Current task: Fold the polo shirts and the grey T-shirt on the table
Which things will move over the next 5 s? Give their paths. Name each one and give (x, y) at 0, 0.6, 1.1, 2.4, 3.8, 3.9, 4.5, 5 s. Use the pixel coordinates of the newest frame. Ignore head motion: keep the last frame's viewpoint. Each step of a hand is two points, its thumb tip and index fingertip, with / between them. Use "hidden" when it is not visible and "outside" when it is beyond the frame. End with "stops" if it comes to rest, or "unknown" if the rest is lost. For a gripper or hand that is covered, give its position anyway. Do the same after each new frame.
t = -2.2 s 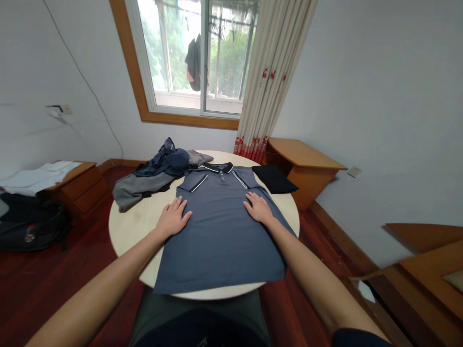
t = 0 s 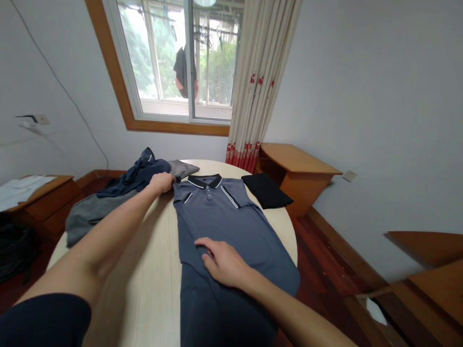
slate blue polo shirt: (221, 241) (221, 236) (217, 228) (215, 229) (214, 231) (215, 230) (215, 237) (215, 235)
left hand: (173, 184)/(175, 183) (198, 189)/(192, 182) (199, 182)/(193, 175) (199, 303)/(218, 261) (213, 325)/(230, 283) (210, 339)/(231, 289) (207, 236)/(214, 226) (200, 229)/(204, 220)
right hand: (203, 257)/(193, 244) (216, 226)/(213, 221) (208, 208)/(210, 198) (216, 209)/(217, 203) (216, 211)/(217, 205) (217, 211)/(217, 205) (214, 203)/(215, 203) (217, 206)/(215, 206)

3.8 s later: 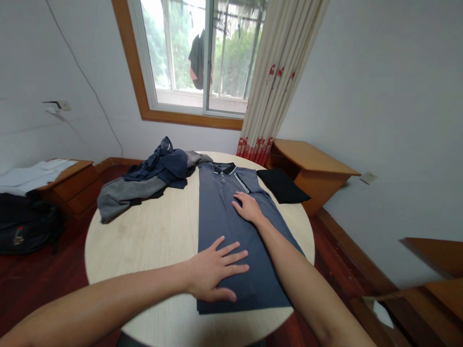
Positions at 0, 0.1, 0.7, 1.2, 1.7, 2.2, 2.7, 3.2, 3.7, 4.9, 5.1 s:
left hand: (238, 302)/(251, 267) (235, 313)/(252, 273) (228, 223)/(234, 215) (219, 217)/(222, 210) unknown
right hand: (233, 202)/(233, 196) (233, 202)/(233, 196) (231, 194)/(231, 194) (234, 197)/(231, 197) (231, 199)/(229, 195) (265, 217)/(266, 211) (279, 242)/(283, 244) (262, 219)/(265, 224) (253, 184)/(253, 185) (229, 185)/(231, 178) (236, 183)/(237, 178)

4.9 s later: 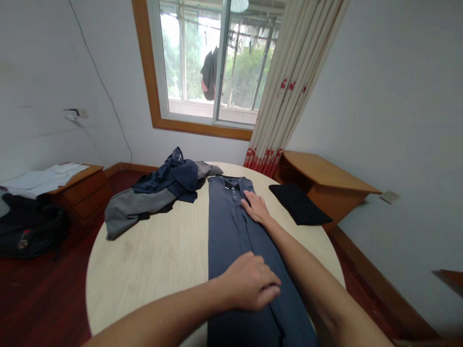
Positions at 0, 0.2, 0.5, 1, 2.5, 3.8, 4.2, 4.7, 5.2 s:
slate blue polo shirt: (242, 245) (242, 246) (240, 245) (235, 241) (234, 252) (239, 236) stops
left hand: (278, 297)/(277, 287) (258, 262)/(256, 238) (253, 271)/(252, 244) (260, 303)/(266, 267) (222, 231)/(218, 216) (240, 321)/(241, 283) (219, 336)/(218, 336) (200, 321)/(210, 327) (187, 323)/(194, 333)
right hand: (241, 202)/(242, 193) (249, 200)/(249, 194) (243, 215)/(246, 205) (259, 191)/(256, 190) (243, 215)/(247, 208) (252, 228)/(253, 219) (251, 233)/(252, 226) stops

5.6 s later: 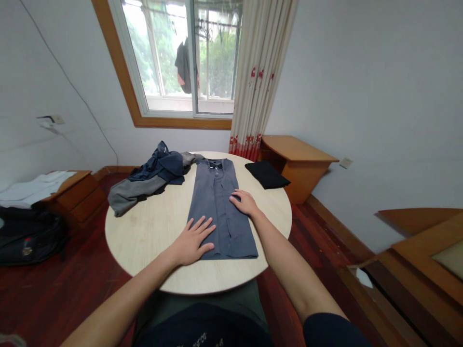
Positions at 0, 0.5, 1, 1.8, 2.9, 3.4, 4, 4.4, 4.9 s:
slate blue polo shirt: (219, 200) (218, 201) (218, 201) (216, 203) (221, 209) (219, 206) (220, 212) (218, 213) (218, 192)
left hand: (214, 242)/(217, 226) (216, 250)/(218, 233) (232, 244)/(237, 244) (229, 222)/(233, 211) (239, 235)/(242, 219) (239, 235)/(242, 219) (193, 210)/(206, 206) (191, 236)/(207, 230) (200, 182)/(200, 186)
right hand: (230, 197)/(231, 194) (225, 206)/(227, 195) (230, 199)/(229, 195) (232, 198)/(235, 189) (218, 179)/(223, 173) (221, 165)/(226, 162) (238, 192)/(235, 184) (240, 228)/(236, 225) (237, 184)/(238, 187)

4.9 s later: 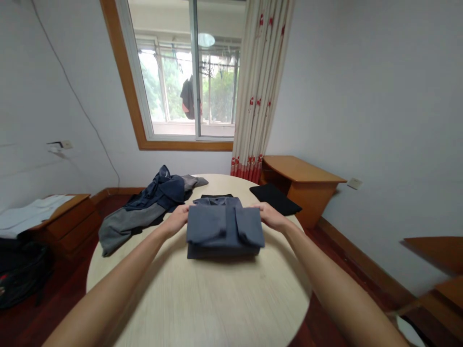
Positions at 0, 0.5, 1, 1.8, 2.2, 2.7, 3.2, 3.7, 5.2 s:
slate blue polo shirt: (224, 228) (219, 224) (220, 250) (222, 252) (222, 254) (221, 254) (221, 251) (216, 245) (210, 246)
left hand: (203, 217)/(203, 220) (199, 238)/(193, 234) (185, 283)/(191, 276) (193, 216)/(194, 212) (195, 224)/(195, 218) (215, 236)/(214, 223) (202, 227)/(200, 216) (214, 238)/(212, 225) (183, 241)/(191, 231)
right hand: (246, 218)/(246, 220) (240, 229)/(241, 224) (259, 254)/(252, 255) (238, 217)/(236, 209) (240, 224)/(239, 215) (222, 232)/(221, 218) (234, 220)/(235, 211) (231, 225)/(232, 215) (248, 238)/(234, 228)

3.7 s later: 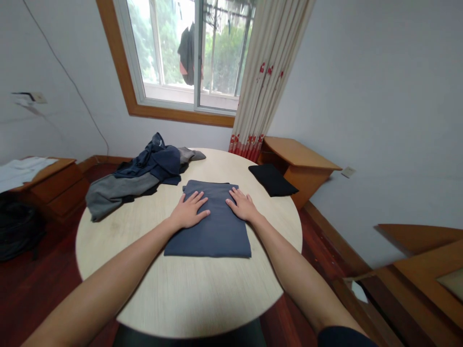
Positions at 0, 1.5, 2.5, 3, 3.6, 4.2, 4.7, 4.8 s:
slate blue polo shirt: (211, 218) (205, 218) (210, 194) (209, 197) (210, 198) (210, 213) stops
left hand: (209, 211)/(207, 199) (177, 212)/(185, 203) (185, 187)/(183, 194) (186, 206)/(184, 191) (186, 207)/(181, 194) (179, 205)/(176, 203) (178, 207)/(182, 206) (178, 207)/(182, 206)
right hand: (226, 200)/(228, 191) (242, 213)/(230, 203) (235, 194)/(237, 197) (234, 201)/(234, 187) (240, 199)/(243, 191) (235, 199)/(237, 200) stops

